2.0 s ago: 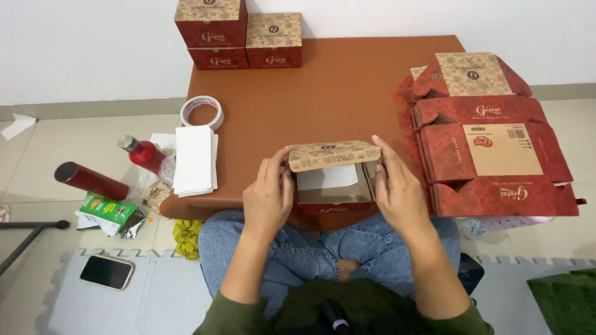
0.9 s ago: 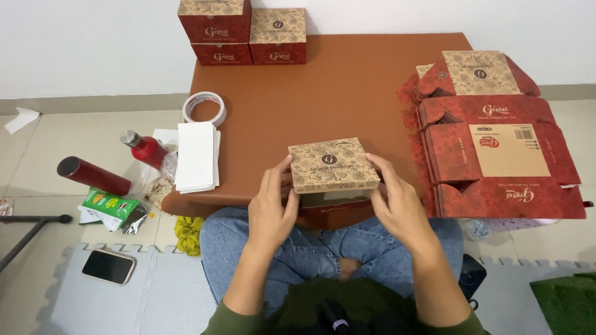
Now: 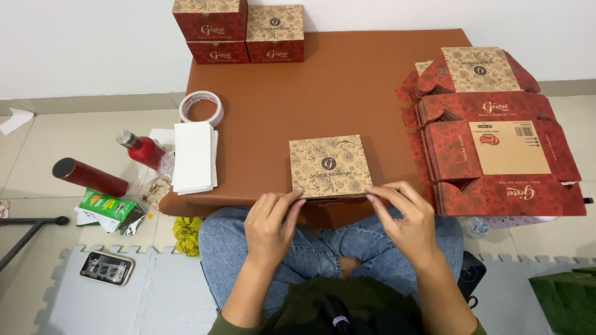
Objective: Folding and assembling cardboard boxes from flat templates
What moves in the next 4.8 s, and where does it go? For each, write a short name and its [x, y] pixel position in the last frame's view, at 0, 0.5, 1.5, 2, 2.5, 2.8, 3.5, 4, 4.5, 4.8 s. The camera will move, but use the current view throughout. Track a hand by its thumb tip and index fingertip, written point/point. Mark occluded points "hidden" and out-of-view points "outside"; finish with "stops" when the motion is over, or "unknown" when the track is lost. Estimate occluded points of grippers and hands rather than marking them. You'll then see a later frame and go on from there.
assembled red and tan cardboard box: [331, 171] [329, 170] [289, 17] [271, 14] [273, 10] [274, 8] [273, 9] [275, 0] stops
left hand: [302, 199]/[302, 192] [300, 201]/[301, 193] [276, 64]/[248, 46] [278, 65]/[242, 50] [274, 70]/[252, 39] [267, 65]/[244, 39] [272, 69]/[253, 43] [272, 70]/[252, 47] [284, 83]/[280, 81] [320, 137]/[315, 107]
right hand: [371, 194]/[367, 192] [370, 197]/[365, 193] [318, 42]/[320, 30] [298, 31]/[306, 18] [298, 51]/[298, 38] [299, 52]/[297, 37] [296, 57]/[296, 41] [295, 54]/[296, 38] [313, 182]/[321, 149] [329, 184]/[333, 157]

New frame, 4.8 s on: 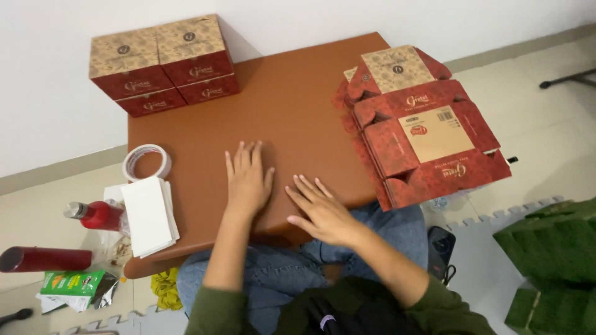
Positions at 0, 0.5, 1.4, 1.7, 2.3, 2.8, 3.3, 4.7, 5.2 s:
flat red and tan cardboard box template: [428, 122] [420, 118] [430, 116] [478, 47] [287, 175] [277, 171] [270, 155] [284, 166] [286, 181]
left hand: [272, 172]/[260, 145] [387, 181]/[369, 144] [395, 190]/[367, 145] [389, 187]/[359, 139] [262, 246]/[273, 214] [269, 248]/[271, 236] [253, 207]/[239, 190] [281, 241]/[253, 205] [240, 210]/[230, 204]
right hand: [289, 220]/[288, 191] [391, 204]/[398, 172] [448, 178]/[443, 164] [556, 104]/[567, 82] [346, 203]/[350, 182] [353, 215]/[354, 191] [254, 235]/[251, 199] [323, 215]/[328, 182] [339, 181]/[359, 154]

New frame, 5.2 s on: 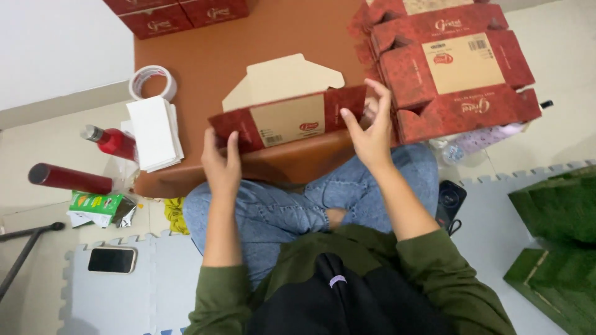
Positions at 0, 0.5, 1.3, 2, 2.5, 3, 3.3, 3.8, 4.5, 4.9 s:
flat red and tan cardboard box template: [287, 109] [289, 116] [284, 122] [267, 112] [270, 115] [267, 115] [274, 103] [266, 116] [271, 120] [267, 118]
left hand: [238, 133]/[228, 127] [245, 130]/[228, 115] [235, 116]/[223, 101] [284, 127]/[278, 102] [283, 127]/[279, 103] [298, 138]/[288, 127] [238, 122]/[230, 107] [242, 140]/[232, 118] stops
right hand: [342, 110]/[367, 79] [302, 118]/[309, 95] [322, 131]/[322, 110] [289, 148]/[305, 111] [287, 105]/[297, 80] [315, 119]/[312, 115] [334, 100]/[332, 87] [265, 135]/[258, 103] [265, 77]/[275, 46] [278, 177]/[283, 135]

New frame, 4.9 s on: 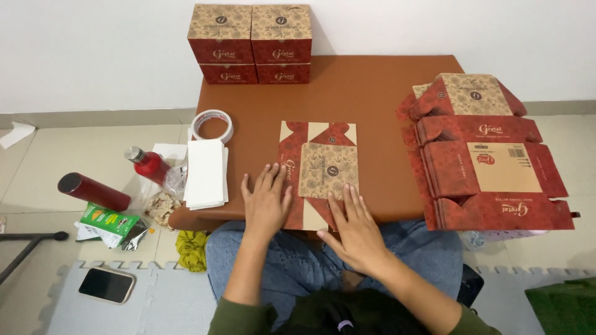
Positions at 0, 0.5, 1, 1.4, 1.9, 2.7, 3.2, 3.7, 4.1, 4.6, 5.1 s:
flat red and tan cardboard box template: [319, 175] [324, 171] [326, 140] [332, 145] [336, 150] [330, 155] [321, 152] stops
left hand: [290, 189]/[285, 168] [319, 214]/[313, 197] [317, 187]/[311, 155] [320, 187]/[321, 186] [346, 218]/[330, 206] [348, 203]/[339, 163] stops
right hand: [319, 233]/[330, 193] [375, 136]/[371, 134] [372, 154]/[362, 138] [387, 180]/[378, 180] [366, 224]/[355, 210] [360, 203]/[374, 183] [365, 164]/[353, 151] [349, 146]/[352, 133] [351, 147]/[346, 132] [345, 122]/[340, 118] [344, 123]/[346, 105]

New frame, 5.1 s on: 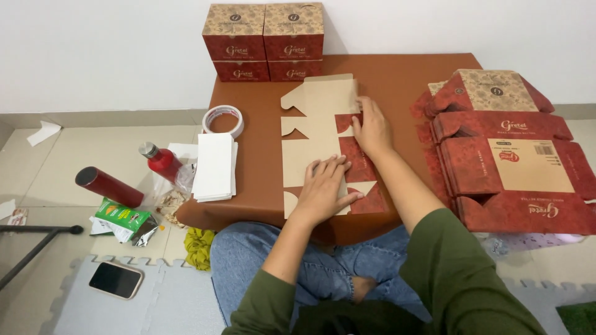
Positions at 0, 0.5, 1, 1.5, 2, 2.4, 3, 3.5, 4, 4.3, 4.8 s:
flat red and tan cardboard box template: [327, 147] [328, 146] [327, 146] [329, 146] [332, 143] [335, 142] [332, 143] [332, 142] [332, 145] [331, 145] [339, 145]
left hand: [359, 197]/[350, 164] [360, 196]/[349, 163] [359, 194]/[350, 162] [355, 193]/[347, 162] [288, 211]/[280, 188] [355, 234]/[347, 199] [334, 198]/[338, 168] [319, 202]/[297, 178] [320, 204]/[298, 177] [319, 203]/[309, 186] [315, 208]/[326, 185]
right hand: [355, 120]/[357, 102] [347, 110]/[347, 93] [336, 102]/[349, 89] [357, 191]/[364, 164] [363, 210]/[368, 180] [361, 210]/[367, 179] [345, 193]/[356, 165] stops

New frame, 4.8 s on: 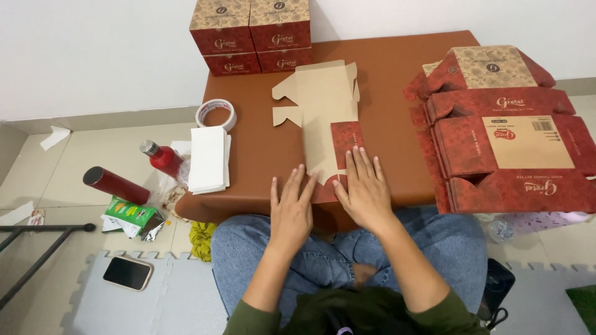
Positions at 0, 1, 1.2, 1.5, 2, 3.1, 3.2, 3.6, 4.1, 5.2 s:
flat red and tan cardboard box template: [329, 134] [332, 144] [334, 146] [333, 146] [333, 146] [335, 142] [334, 138] [332, 148] [331, 148] [327, 146]
left hand: [306, 198]/[317, 175] [317, 155]/[300, 137] [316, 157]/[300, 130] [314, 156]/[309, 129] [313, 134]/[307, 127] [308, 101]/[307, 93] [298, 108]/[296, 98] [273, 164]/[262, 154] [350, 162]/[351, 146] [363, 176]/[371, 176]
right hand: [335, 183]/[348, 154] [340, 201]/[331, 178] [340, 202]/[332, 179] [340, 202]/[332, 179] [339, 202]/[331, 179] [351, 195]/[341, 175] [368, 183]/[356, 164] [419, 173]/[430, 141] [410, 186]/[407, 177] [408, 157]/[388, 147]

